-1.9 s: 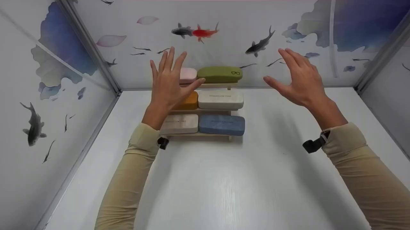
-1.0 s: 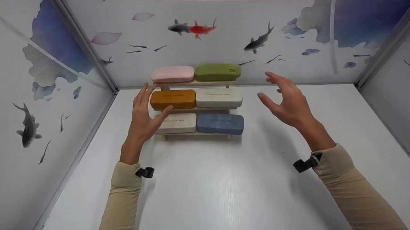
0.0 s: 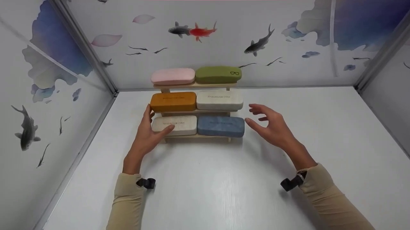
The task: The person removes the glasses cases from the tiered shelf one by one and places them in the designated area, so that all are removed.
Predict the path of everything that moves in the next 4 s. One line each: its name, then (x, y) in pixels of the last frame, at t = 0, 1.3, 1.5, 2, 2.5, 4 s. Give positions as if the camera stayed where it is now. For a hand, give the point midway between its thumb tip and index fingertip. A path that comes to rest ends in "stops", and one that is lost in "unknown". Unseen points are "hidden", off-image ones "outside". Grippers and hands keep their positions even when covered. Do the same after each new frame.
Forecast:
blue glasses case: (221, 126) (221, 126) (221, 126) (221, 125) (223, 125) (234, 123)
left hand: (165, 115) (163, 128) (163, 127) (167, 130) stops
right hand: (250, 114) (240, 125) (240, 125) (239, 125) (240, 126) (254, 122)

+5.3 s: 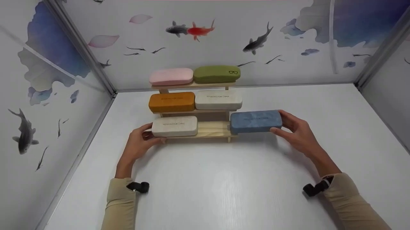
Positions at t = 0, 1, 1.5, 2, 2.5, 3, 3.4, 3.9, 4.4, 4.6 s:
blue glasses case: (256, 121) (264, 116) (263, 116) (258, 115) (256, 111) (256, 110) (255, 108) stops
right hand: (277, 120) (285, 117) (283, 117) (276, 114) (274, 110) (272, 110) (272, 107) stops

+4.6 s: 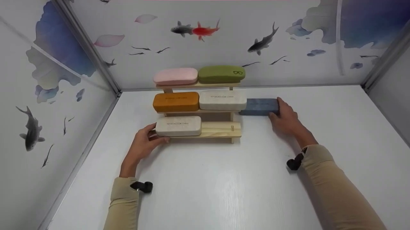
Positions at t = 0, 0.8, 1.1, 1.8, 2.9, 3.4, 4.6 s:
right hand: (276, 106) (277, 105) (277, 105) (265, 101) (227, 119) (213, 127) (201, 126)

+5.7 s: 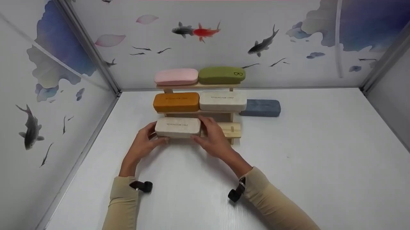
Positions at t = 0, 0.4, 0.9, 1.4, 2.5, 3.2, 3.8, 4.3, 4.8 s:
beige glasses case: (178, 127) (179, 127) (181, 127) (185, 127) (197, 129) (204, 130) (217, 128) (232, 128) (246, 126)
right hand: (198, 126) (199, 126) (200, 126) (203, 128) (215, 129) (223, 130) (235, 128) (250, 128) (264, 125)

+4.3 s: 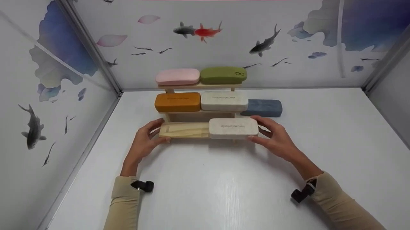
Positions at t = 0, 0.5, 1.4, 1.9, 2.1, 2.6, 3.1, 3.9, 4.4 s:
beige glasses case: (234, 128) (249, 126) (264, 123) (272, 118) (276, 117) (293, 113) (308, 110) (310, 114) (308, 111)
right hand: (252, 128) (266, 125) (281, 122) (288, 119) (293, 117) (308, 115) (325, 114) (327, 115) (324, 112)

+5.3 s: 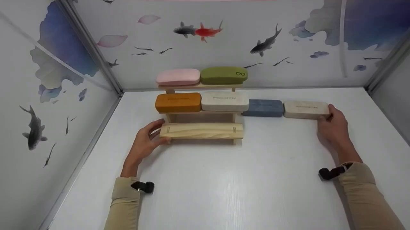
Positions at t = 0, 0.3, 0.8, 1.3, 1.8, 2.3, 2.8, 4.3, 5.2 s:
off-white glasses case: (225, 102) (225, 102) (225, 102) (225, 102) (225, 102) (225, 102) (225, 102) (226, 102) (243, 108)
right hand: (328, 109) (330, 109) (324, 103) (307, 101) (292, 100) (273, 103) (255, 105) (243, 102) (260, 109)

